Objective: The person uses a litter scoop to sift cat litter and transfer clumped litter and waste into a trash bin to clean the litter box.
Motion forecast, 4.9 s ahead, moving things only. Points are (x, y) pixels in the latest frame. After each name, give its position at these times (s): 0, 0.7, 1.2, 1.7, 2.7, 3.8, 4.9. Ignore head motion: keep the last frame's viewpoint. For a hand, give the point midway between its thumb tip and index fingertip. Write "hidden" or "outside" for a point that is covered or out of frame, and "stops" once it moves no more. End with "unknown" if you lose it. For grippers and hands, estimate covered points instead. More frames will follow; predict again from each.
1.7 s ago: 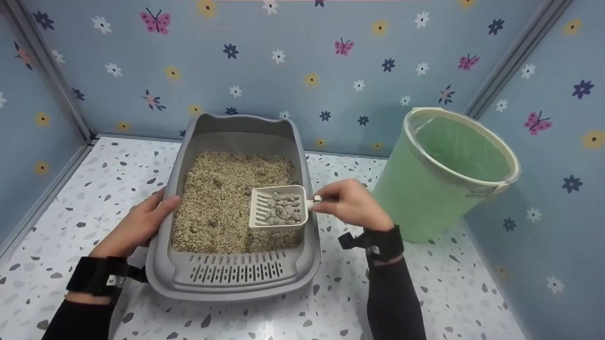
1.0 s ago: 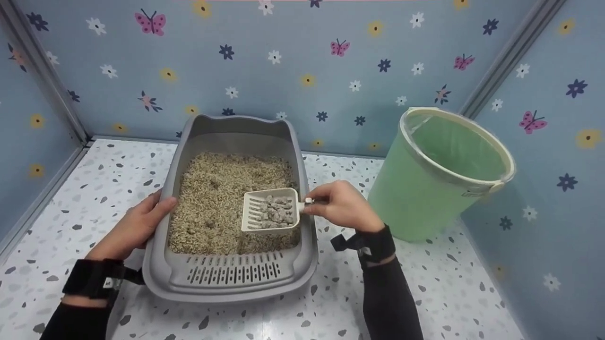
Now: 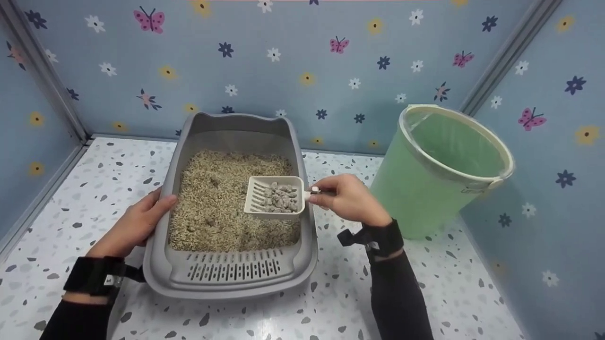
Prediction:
white slotted litter scoop: (278, 195) (337, 146) (374, 125) (408, 118) (443, 134) (439, 140) (365, 108)
right hand: (304, 197) (362, 156) (396, 138) (427, 131) (459, 147) (470, 148) (388, 127)

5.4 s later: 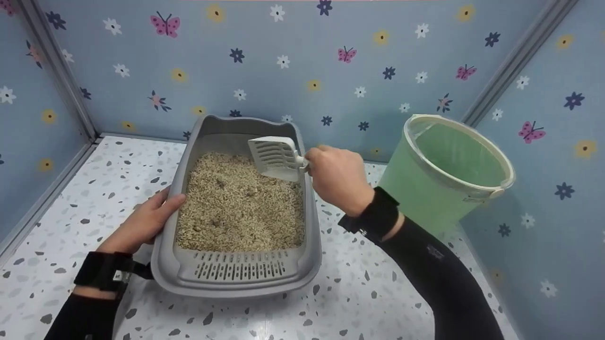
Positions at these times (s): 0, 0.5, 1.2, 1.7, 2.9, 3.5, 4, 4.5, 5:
white slotted litter scoop: (278, 158) (243, 168) (226, 171) (219, 196) (249, 175) (234, 202) (260, 160) (269, 188) (248, 210)
right hand: (305, 159) (265, 163) (245, 168) (238, 193) (260, 168) (247, 182) (268, 155) (269, 167) (244, 186)

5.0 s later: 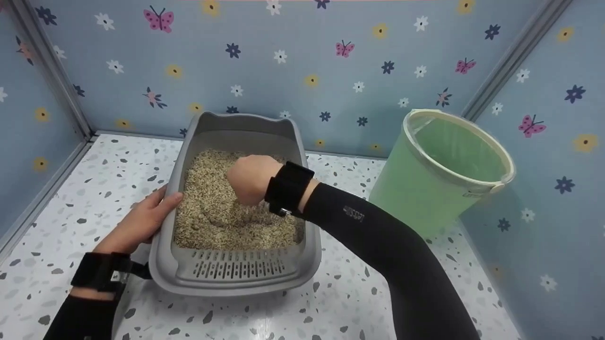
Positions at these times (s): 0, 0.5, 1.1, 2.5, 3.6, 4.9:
white slotted litter scoop: (246, 208) (270, 190) (248, 164) (269, 203) (229, 213) (204, 211)
right hand: (242, 184) (258, 159) (258, 150) (280, 182) (241, 206) (235, 208)

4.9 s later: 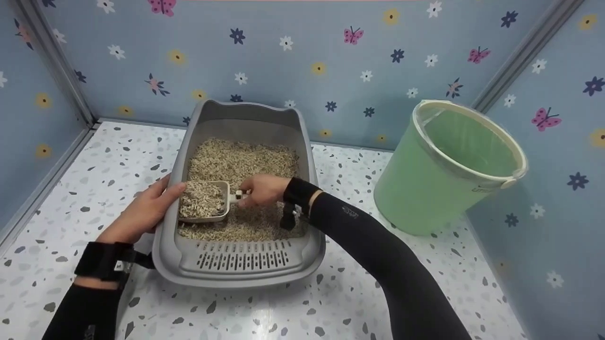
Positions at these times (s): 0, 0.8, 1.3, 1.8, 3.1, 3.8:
white slotted litter scoop: (207, 201) (212, 183) (227, 154) (232, 150) (273, 178) (273, 182)
right hand: (239, 199) (242, 189) (255, 169) (263, 167) (301, 185) (305, 186)

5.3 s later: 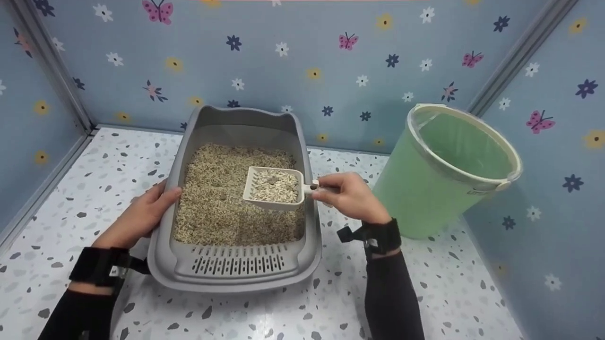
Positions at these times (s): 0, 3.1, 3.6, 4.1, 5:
white slotted litter scoop: (277, 188) (280, 192) (263, 195) (280, 194) (270, 194)

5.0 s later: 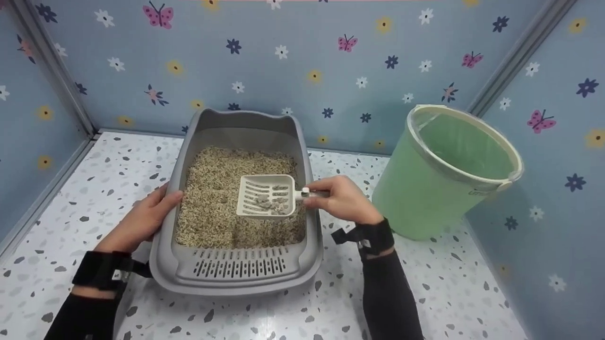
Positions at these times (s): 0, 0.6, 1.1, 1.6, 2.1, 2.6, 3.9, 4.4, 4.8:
white slotted litter scoop: (270, 196) (268, 199) (277, 199) (275, 200) (268, 203) (284, 200) (266, 201) (277, 200) (278, 205)

